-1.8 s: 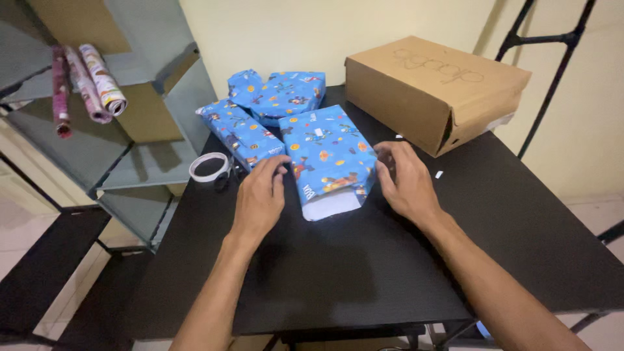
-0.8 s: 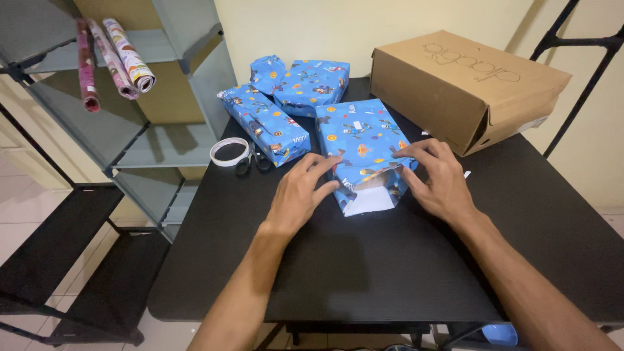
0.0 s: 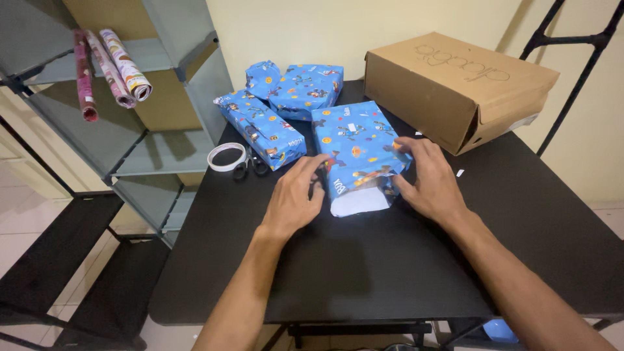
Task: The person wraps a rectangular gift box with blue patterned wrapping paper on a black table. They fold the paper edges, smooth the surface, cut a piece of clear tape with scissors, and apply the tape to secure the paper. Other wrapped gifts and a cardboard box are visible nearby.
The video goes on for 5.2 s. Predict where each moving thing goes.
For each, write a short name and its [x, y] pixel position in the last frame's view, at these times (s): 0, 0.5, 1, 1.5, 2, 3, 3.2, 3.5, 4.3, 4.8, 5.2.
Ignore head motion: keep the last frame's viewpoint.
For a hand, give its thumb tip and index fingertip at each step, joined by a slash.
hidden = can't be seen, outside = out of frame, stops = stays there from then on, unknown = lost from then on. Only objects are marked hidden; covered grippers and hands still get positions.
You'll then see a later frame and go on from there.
left hand: [318, 184]/[329, 154] [313, 182]/[318, 172] [322, 185]/[321, 168] [311, 186]/[316, 166] [329, 196]/[323, 170] [338, 193]/[330, 153] [341, 196]/[337, 153] [322, 187]/[334, 149] [328, 191]/[334, 154] [329, 195]/[333, 157] [333, 193]/[333, 155]
right hand: [395, 177]/[401, 141] [388, 180]/[400, 141] [397, 181]/[399, 147] [386, 185]/[407, 142] [385, 184]/[408, 142] [383, 185]/[407, 141] [382, 185]/[406, 141] [383, 184]/[406, 140] [378, 183]/[388, 168] [363, 197]/[379, 182] [360, 198]/[362, 179]

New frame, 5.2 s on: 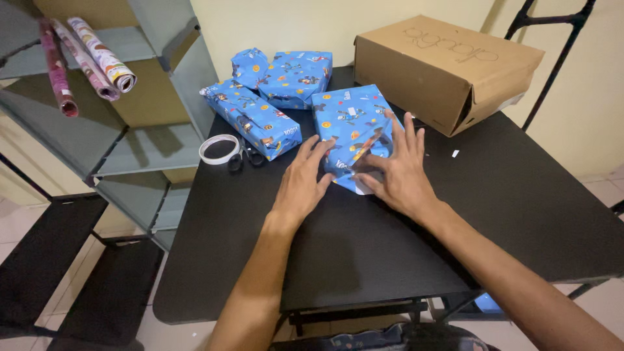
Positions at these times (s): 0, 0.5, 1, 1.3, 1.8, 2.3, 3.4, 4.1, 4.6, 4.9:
left hand: [333, 178]/[331, 139] [335, 179]/[332, 140] [328, 173]/[333, 134] [333, 173]/[334, 135] [335, 173]/[335, 136] [335, 176]/[333, 139] [336, 176]/[335, 142] [343, 173]/[337, 137] [339, 175]/[338, 130] [343, 170]/[335, 130]
right hand: [359, 182]/[360, 162] [354, 177]/[357, 167] [358, 176]/[360, 165] [357, 176]/[360, 167] [359, 174]/[361, 164] [357, 175]/[360, 162] [356, 173]/[363, 152] [357, 173]/[363, 157] [358, 174]/[360, 157] [370, 175]/[363, 156]

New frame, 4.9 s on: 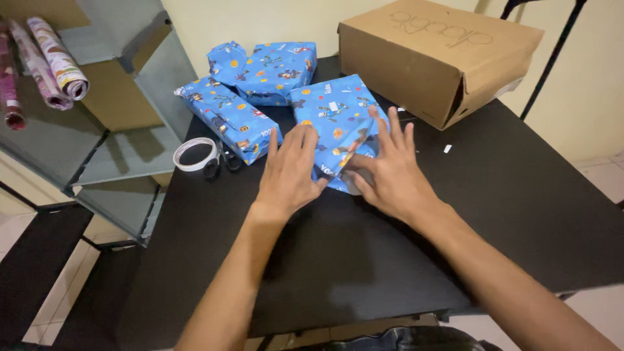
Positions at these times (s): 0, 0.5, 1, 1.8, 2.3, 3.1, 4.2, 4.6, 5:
left hand: [327, 176]/[315, 134] [327, 178]/[314, 137] [325, 180]/[315, 137] [320, 177]/[317, 139] [321, 183]/[315, 143] [334, 178]/[317, 137] [327, 170]/[321, 147] [342, 181]/[365, 148] [329, 180]/[348, 156]
right hand: [356, 181]/[347, 161] [360, 199]/[352, 186] [346, 217]/[333, 195] [336, 222]/[322, 191] [362, 207]/[354, 195] [364, 199]/[359, 188] [349, 204]/[341, 183] [352, 204]/[349, 189] [353, 204]/[341, 185]

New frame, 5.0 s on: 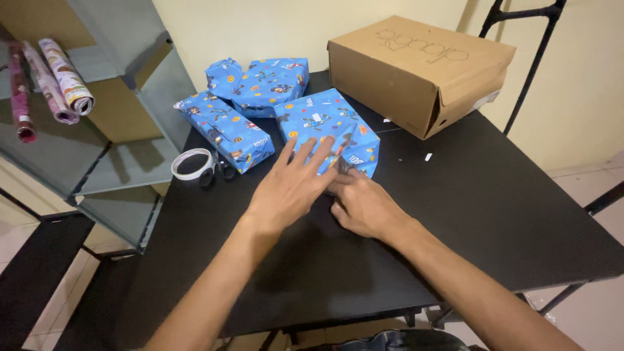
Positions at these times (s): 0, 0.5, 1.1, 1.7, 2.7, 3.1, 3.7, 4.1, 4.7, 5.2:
left hand: [313, 185]/[329, 162] [329, 166]/[323, 159] [353, 154]/[372, 126] [308, 173]/[303, 161] [318, 169]/[305, 159] [312, 166]/[301, 160] [318, 164]/[311, 154] [323, 165]/[316, 154] [314, 167]/[309, 159] [315, 171]/[308, 159]
right hand: [337, 207]/[326, 189] [339, 205]/[324, 187] [336, 204]/[327, 186] [334, 206]/[328, 190] [336, 200]/[334, 176] [331, 202]/[326, 180] [331, 203]/[329, 181] [330, 204]/[332, 172] [332, 203]/[327, 184] [335, 201]/[327, 180]

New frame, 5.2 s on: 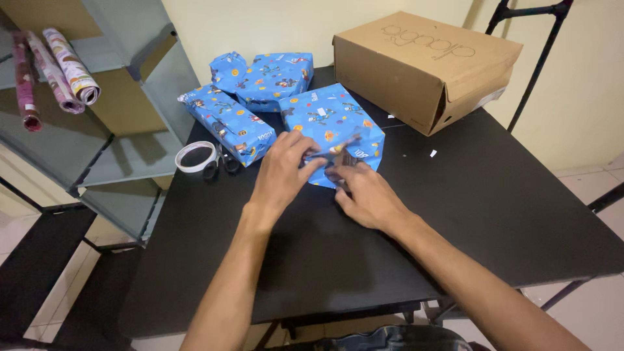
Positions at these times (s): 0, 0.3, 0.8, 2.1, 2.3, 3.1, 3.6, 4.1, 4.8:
left hand: [321, 165]/[314, 152] [318, 166]/[310, 149] [317, 166]/[310, 152] [312, 164]/[305, 154] [316, 161]/[315, 150] [331, 152]/[328, 142] [328, 154]/[322, 144] [332, 149]/[322, 140] [327, 142]/[315, 141]
right hand: [340, 195]/[332, 174] [341, 194]/[339, 171] [338, 199]/[332, 158] [339, 197]/[332, 157] [338, 199]/[334, 158] stops

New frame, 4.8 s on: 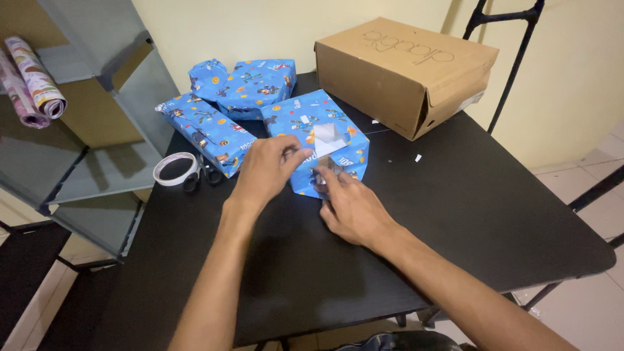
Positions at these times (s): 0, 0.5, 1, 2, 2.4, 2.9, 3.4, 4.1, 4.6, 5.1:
left hand: [309, 152]/[298, 151] [309, 140]/[301, 143] [306, 131]/[300, 130] [305, 124]/[300, 129] [282, 124]/[285, 139] [300, 164]/[286, 165] [312, 143]/[303, 143] [310, 130]/[304, 130] [310, 128]/[304, 128] [310, 125]/[299, 123]

